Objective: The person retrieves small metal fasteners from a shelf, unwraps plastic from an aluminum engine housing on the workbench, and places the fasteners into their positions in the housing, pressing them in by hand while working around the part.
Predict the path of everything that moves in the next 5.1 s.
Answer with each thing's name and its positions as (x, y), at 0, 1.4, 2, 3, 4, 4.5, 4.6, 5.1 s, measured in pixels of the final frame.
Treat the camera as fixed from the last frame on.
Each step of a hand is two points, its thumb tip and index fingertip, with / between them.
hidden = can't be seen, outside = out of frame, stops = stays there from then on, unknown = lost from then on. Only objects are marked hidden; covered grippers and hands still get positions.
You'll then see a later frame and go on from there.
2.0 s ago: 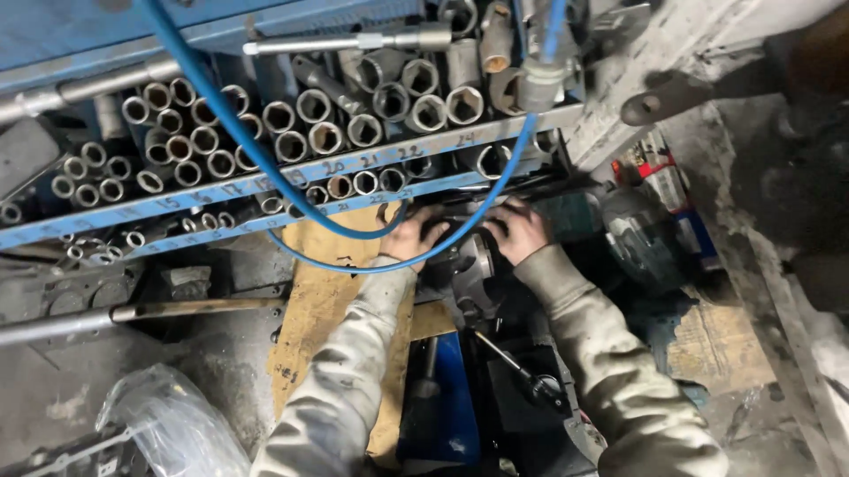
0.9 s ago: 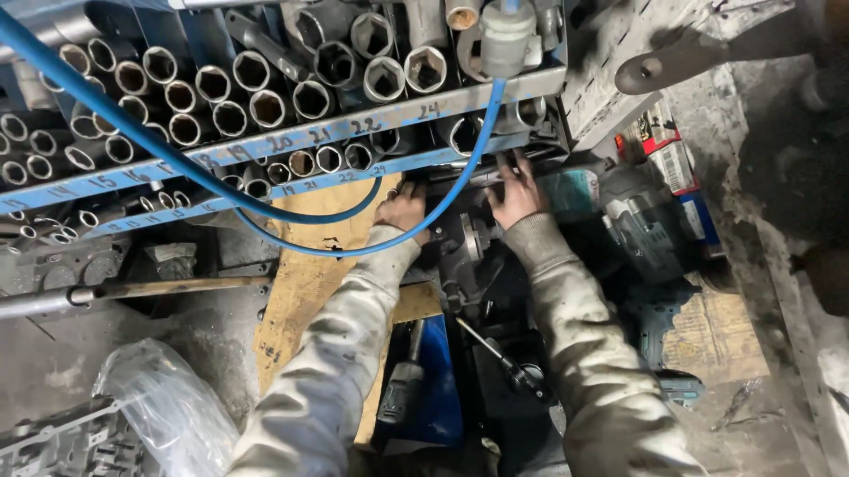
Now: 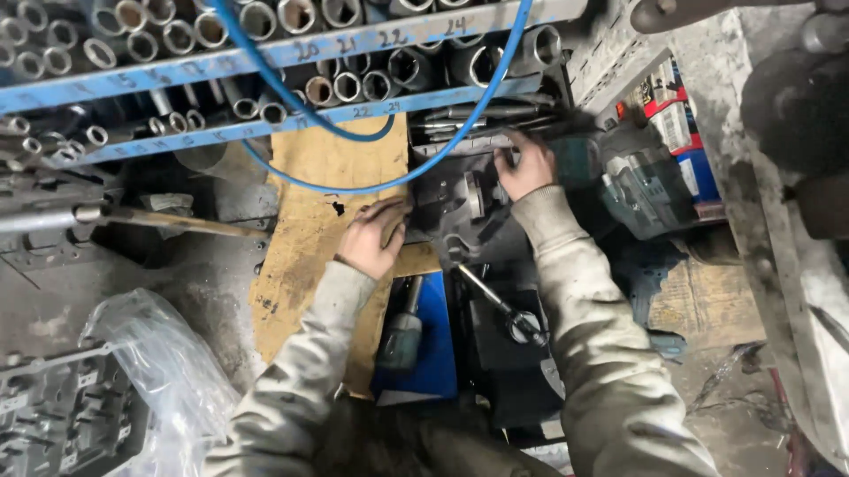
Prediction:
stained cardboard sheet: (325, 241) (325, 241) (325, 241) (325, 241) (355, 271) (347, 274) (325, 311) (246, 393)
left hand: (402, 229)/(406, 206) outside outside outside outside outside outside outside
right hand: (505, 147)/(517, 124) outside outside outside (296, 431)/(287, 432) (290, 432)/(292, 448) outside outside

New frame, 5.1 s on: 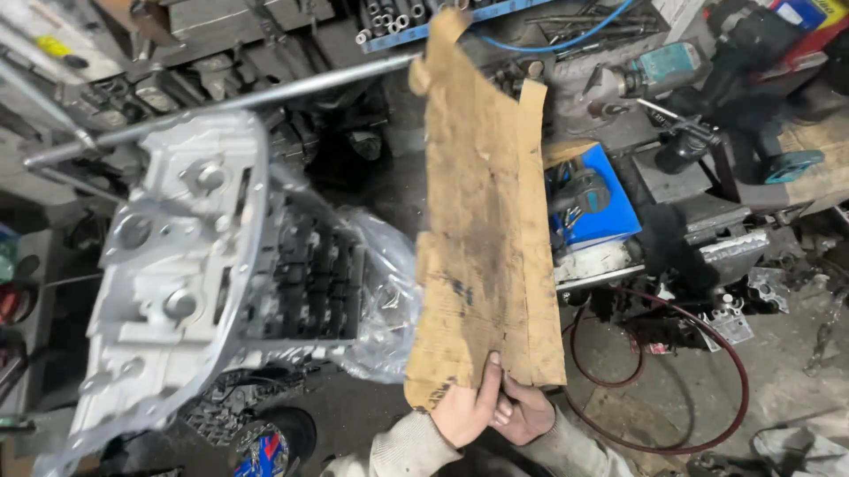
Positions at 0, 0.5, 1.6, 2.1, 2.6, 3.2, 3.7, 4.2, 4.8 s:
stained cardboard sheet: (484, 225) (148, 286) outside (15, 340) (71, 338) (40, 344) (111, 329) (133, 321) (64, 312)
aluminum engine housing: (225, 272) hidden (137, 214) (62, 306) (93, 303) (73, 303) (51, 286) (150, 294) (124, 288)
left hand: (496, 368)/(495, 364) outside outside outside outside outside (22, 320)/(19, 291) (53, 311)/(50, 284) outside
right hand: (506, 375)/(493, 382) (226, 432)/(224, 421) (110, 229)/(92, 202) (60, 316)/(53, 281) (163, 332)/(143, 339) (148, 350)/(129, 343) (102, 352)/(98, 329) (222, 339)/(214, 329) (199, 338)/(206, 351)

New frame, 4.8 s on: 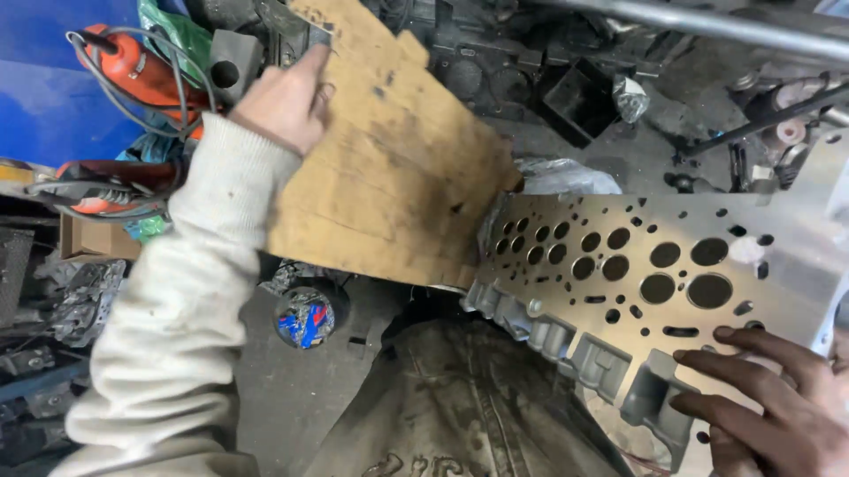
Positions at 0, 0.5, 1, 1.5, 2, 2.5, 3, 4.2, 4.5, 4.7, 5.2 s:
stained cardboard sheet: (385, 159) (359, 142) (396, 201) (443, 199) (441, 186) (450, 178) (454, 189) (279, 166) (224, 131) (217, 168) (244, 232)
aluminum engine housing: (657, 285) (664, 294) (658, 277) (674, 262) (663, 246) (660, 237) (655, 217) (412, 188) (391, 202) (388, 219) (400, 248)
large clear plastic bag: (564, 179) (564, 179) (564, 179) (564, 179) (564, 179) (564, 179) (564, 179) (564, 179) (575, 213) (555, 220) (570, 203)
left hand: (334, 88)/(327, 48) (308, 34)/(302, 39) (351, 143)/(342, 118) (433, 144)/(432, 115) (428, 125)/(424, 101) (448, 96)/(447, 70) (461, 124)/(462, 99) (299, 107)/(303, 113) (245, 165)/(227, 151) (230, 201)/(233, 202) (270, 304)/(286, 303)
right hand: (707, 401)/(677, 402) (711, 403)/(685, 400) (682, 417)/(661, 382) (598, 359)/(600, 326) (597, 359)/(608, 334) (583, 385)/(593, 356) (559, 344)/(577, 326) outside/(808, 15) (585, 207)/(589, 198) (556, 206)/(548, 215) (559, 195)/(536, 209)

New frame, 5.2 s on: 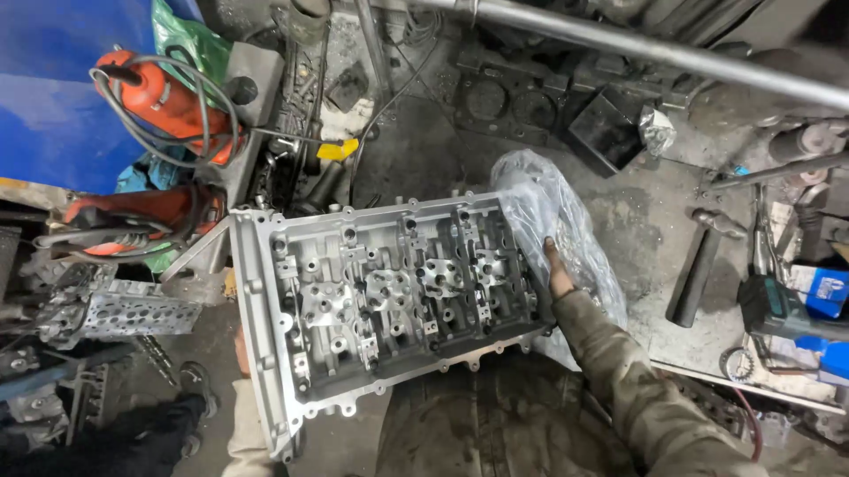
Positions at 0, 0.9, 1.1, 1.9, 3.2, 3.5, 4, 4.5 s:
stained cardboard sheet: (229, 284) hidden hidden (322, 237) (413, 328) (471, 334) stops
aluminum engine housing: (391, 298) (402, 311) (407, 317) (459, 303) (470, 252) (455, 225) (447, 237) (464, 242)
large clear plastic bag: (564, 245) (538, 215) (545, 227) (622, 294) (632, 312) (610, 281) (602, 271) (629, 266)
left hand: (257, 363)/(274, 358) (286, 393)/(307, 373) (298, 383)/(314, 364) (328, 304)/(327, 289) (372, 214)/(347, 228) (349, 216)/(323, 215) (342, 229)/(313, 230) (350, 232)/(320, 229)
right hand: (552, 241)/(529, 250) (533, 223)/(530, 225) (539, 229)/(538, 229) (592, 294)/(597, 284) (577, 307)/(581, 292) (573, 309)/(577, 293) (574, 288)/(579, 274) (653, 282)/(645, 290)

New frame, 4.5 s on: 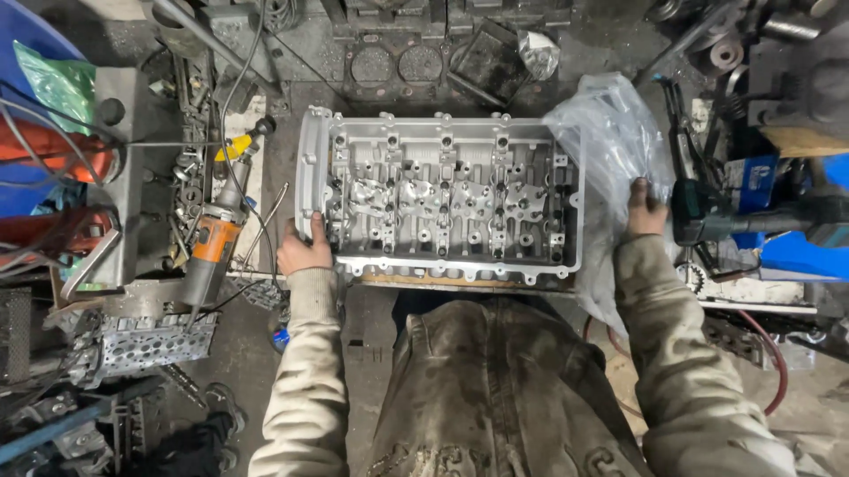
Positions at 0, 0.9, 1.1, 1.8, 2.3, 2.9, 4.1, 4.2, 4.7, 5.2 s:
large clear plastic bag: (613, 172) (717, 219) outside (808, 168) (811, 175) outside (770, 135) stops
small plastic packet of fasteners: (537, 54) (537, 54) (537, 54) (537, 54) (537, 54) (537, 54) (537, 54) (537, 54) (527, 35) (499, 169)
small metal pin: hidden hidden (567, 274) (586, 268) hidden hidden (509, 190) (508, 177) hidden hidden
left hand: (317, 217)/(290, 224) (458, 255)/(444, 231) (568, 281)/(570, 267) (570, 287)/(572, 277) (746, 261)/(748, 224) (785, 214)/(758, 172) (503, 207)/(504, 203) (506, 203)/(504, 189) (457, 216)/(449, 213) (491, 206)/(460, 169)
right hand: (640, 180)/(637, 192) (837, 233)/(845, 220) outside (734, 189)/(772, 173) (750, 224)/(827, 164) (784, 239)/(846, 181) (538, 207)/(538, 204) (529, 178)/(532, 176) (514, 59)/(535, 28) (530, 192)/(522, 171)

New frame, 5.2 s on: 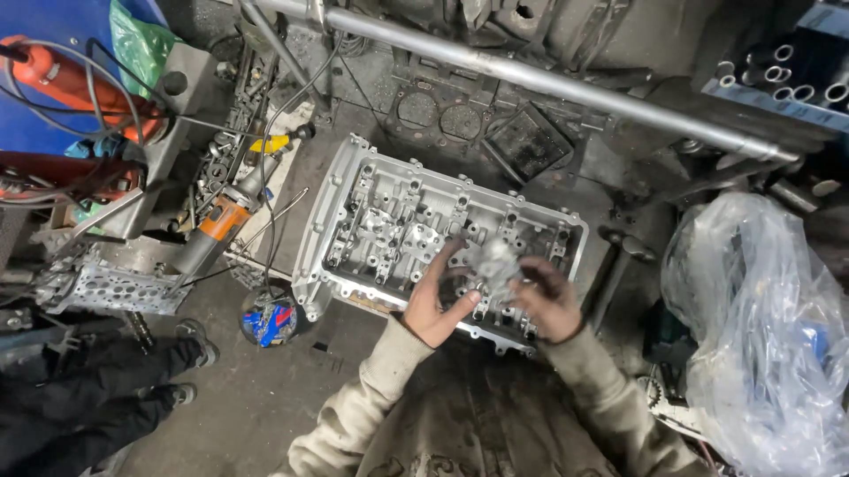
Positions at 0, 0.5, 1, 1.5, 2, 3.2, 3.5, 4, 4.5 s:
small plastic packet of fasteners: (495, 264) (443, 314) (427, 315) (438, 308) (406, 314) (398, 309) (394, 312) (407, 312) (409, 317)
left hand: (475, 292)/(462, 246) (441, 315)/(425, 298) (415, 315)/(411, 296) (419, 335)/(425, 301) (411, 321)/(405, 311) (409, 302)/(392, 297) (407, 304)/(393, 294) (412, 298)/(401, 283) (412, 297)/(404, 285)
right hand: (519, 284)/(520, 261) (434, 347)/(448, 310) (434, 331)/(433, 310) (435, 326)/(442, 305) (420, 341)/(429, 324) (402, 355)/(404, 333) (409, 353)/(408, 335) (423, 355)/(423, 342) (416, 361)/(424, 359)

